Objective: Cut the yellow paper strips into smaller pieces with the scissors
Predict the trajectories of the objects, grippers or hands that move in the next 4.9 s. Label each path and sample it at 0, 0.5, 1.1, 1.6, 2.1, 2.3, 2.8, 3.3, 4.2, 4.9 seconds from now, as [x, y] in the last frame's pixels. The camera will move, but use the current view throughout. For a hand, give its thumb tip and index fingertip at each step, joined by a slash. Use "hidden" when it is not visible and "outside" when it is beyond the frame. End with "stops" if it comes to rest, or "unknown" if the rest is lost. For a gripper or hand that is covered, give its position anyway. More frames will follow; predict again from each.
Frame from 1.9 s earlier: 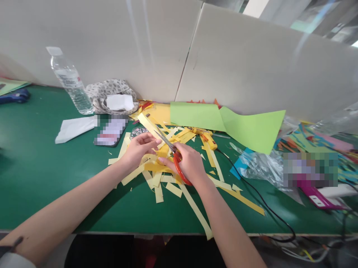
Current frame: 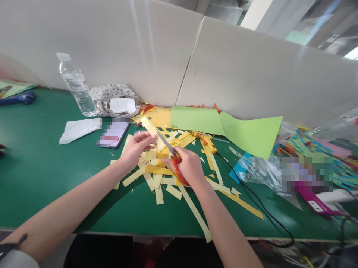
red-handled scissors: [175, 155] [175, 155] [174, 155] [174, 155] [183, 152] stops
pale yellow paper strip: [152, 131] [152, 131] [153, 136] [154, 136] [158, 138] [162, 143] [164, 144] [163, 144] [162, 144] [163, 147]
left hand: [156, 136]/[154, 139] [157, 138]/[154, 140] [160, 141]/[156, 144] [159, 141]/[156, 144] [162, 144]/[158, 147] [165, 149]/[160, 149] [167, 150]/[163, 152] [167, 152]/[162, 152] [167, 152]/[162, 151] [160, 139]/[159, 141]
right hand: [165, 158]/[173, 156] [166, 158]/[173, 156] [164, 158]/[172, 154] [164, 158]/[172, 154] [170, 154]/[175, 150] stops

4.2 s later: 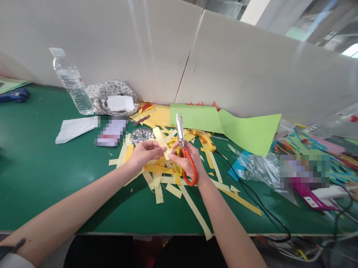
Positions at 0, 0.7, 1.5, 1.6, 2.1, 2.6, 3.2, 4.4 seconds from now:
left hand: [166, 151]/[162, 150] [159, 138]/[159, 140] [154, 133]/[153, 135] [155, 134]/[155, 137] [161, 141]/[159, 145] [161, 142]/[160, 143] [160, 140]/[158, 143] [166, 148]/[163, 145]

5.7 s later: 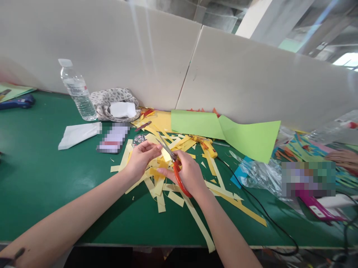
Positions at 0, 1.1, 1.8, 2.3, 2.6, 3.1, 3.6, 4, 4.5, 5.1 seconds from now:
red-handled scissors: [175, 161] [175, 162] [177, 159] [184, 158] [179, 160] [176, 162] stops
pale yellow paper strip: [164, 152] [158, 147] [158, 146] [167, 155] [160, 149] [153, 144] [153, 145] [155, 146] [161, 152] [162, 152]
left hand: [161, 146]/[159, 147] [160, 147]/[159, 146] [160, 148]/[157, 147] [167, 155]/[163, 153] [159, 144]/[156, 144] [148, 135]/[145, 136] [148, 134]/[145, 135] [149, 136]/[149, 137] [157, 143]/[156, 145] [159, 145]/[158, 146]

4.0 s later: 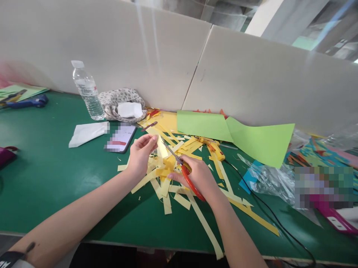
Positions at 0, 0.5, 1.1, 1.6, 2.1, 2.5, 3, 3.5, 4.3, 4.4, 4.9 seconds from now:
pale yellow paper strip: [162, 147] [168, 154] [170, 154] [170, 154] [169, 151] [170, 155] stops
left hand: [157, 138]/[156, 138] [165, 144]/[163, 146] [166, 146]/[165, 147] [167, 146]/[165, 148] [168, 146]/[167, 149] [170, 149]/[169, 149] [170, 150]/[169, 151] stops

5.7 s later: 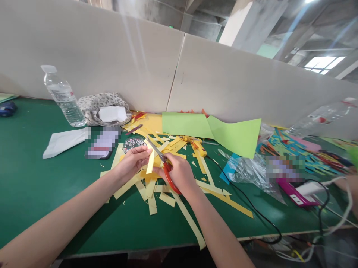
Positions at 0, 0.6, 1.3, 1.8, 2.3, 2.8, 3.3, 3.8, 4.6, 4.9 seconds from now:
red-handled scissors: [166, 162] [167, 161] [168, 161] [173, 157] [168, 161] [164, 161] [163, 162] [164, 163] [170, 159] [174, 156]
pale yellow paper strip: [150, 156] [152, 159] stops
left hand: [152, 151]/[150, 152] [153, 153]/[151, 153] [156, 154]/[153, 156] [156, 156]/[153, 155] [150, 147]/[151, 149] [147, 145]/[146, 146] [149, 147]/[148, 147] [149, 147]/[148, 147] [147, 145]/[146, 145] [147, 146]/[146, 146]
right hand: [153, 168]/[162, 163] [155, 164]/[164, 160] [162, 164]/[162, 159] [161, 165]/[164, 158] [158, 166]/[161, 162] [152, 168]/[161, 155] [147, 171]/[160, 159] [148, 170]/[160, 162] [157, 162]/[166, 158] [159, 164]/[165, 156]

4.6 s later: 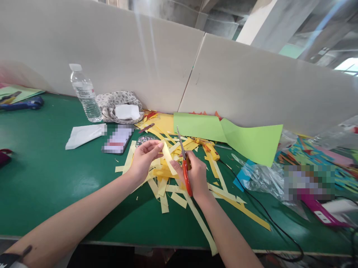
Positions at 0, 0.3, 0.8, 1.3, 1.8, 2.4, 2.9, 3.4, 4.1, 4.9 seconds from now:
red-handled scissors: [185, 160] [189, 157] [190, 157] [191, 156] [205, 153] [199, 155] [201, 155] [189, 158] [188, 157] [204, 152]
pale yellow paper strip: [169, 158] [169, 159] [172, 152] [167, 146] [166, 145] hidden hidden hidden hidden hidden
golden yellow paper strip: [163, 173] [163, 173] [163, 173] [163, 173] [163, 173] [164, 174] [162, 144] [173, 191] [180, 191] [179, 184]
left hand: [163, 144]/[162, 144] [162, 145]/[161, 145] [170, 151]/[171, 151] [171, 153]/[169, 155] [167, 150]/[164, 143] [167, 181]/[164, 171] [158, 137]/[158, 141] [174, 159]/[173, 162] [182, 184]/[181, 166] [176, 173]/[175, 158]
right hand: [171, 162]/[180, 159] [174, 164]/[180, 157] [177, 163]/[182, 156] [178, 161]/[182, 155] [188, 151]/[199, 143] [183, 155]/[194, 144] [184, 154]/[194, 145] [172, 164]/[182, 149] [172, 161]/[183, 148] [191, 147]/[195, 148]

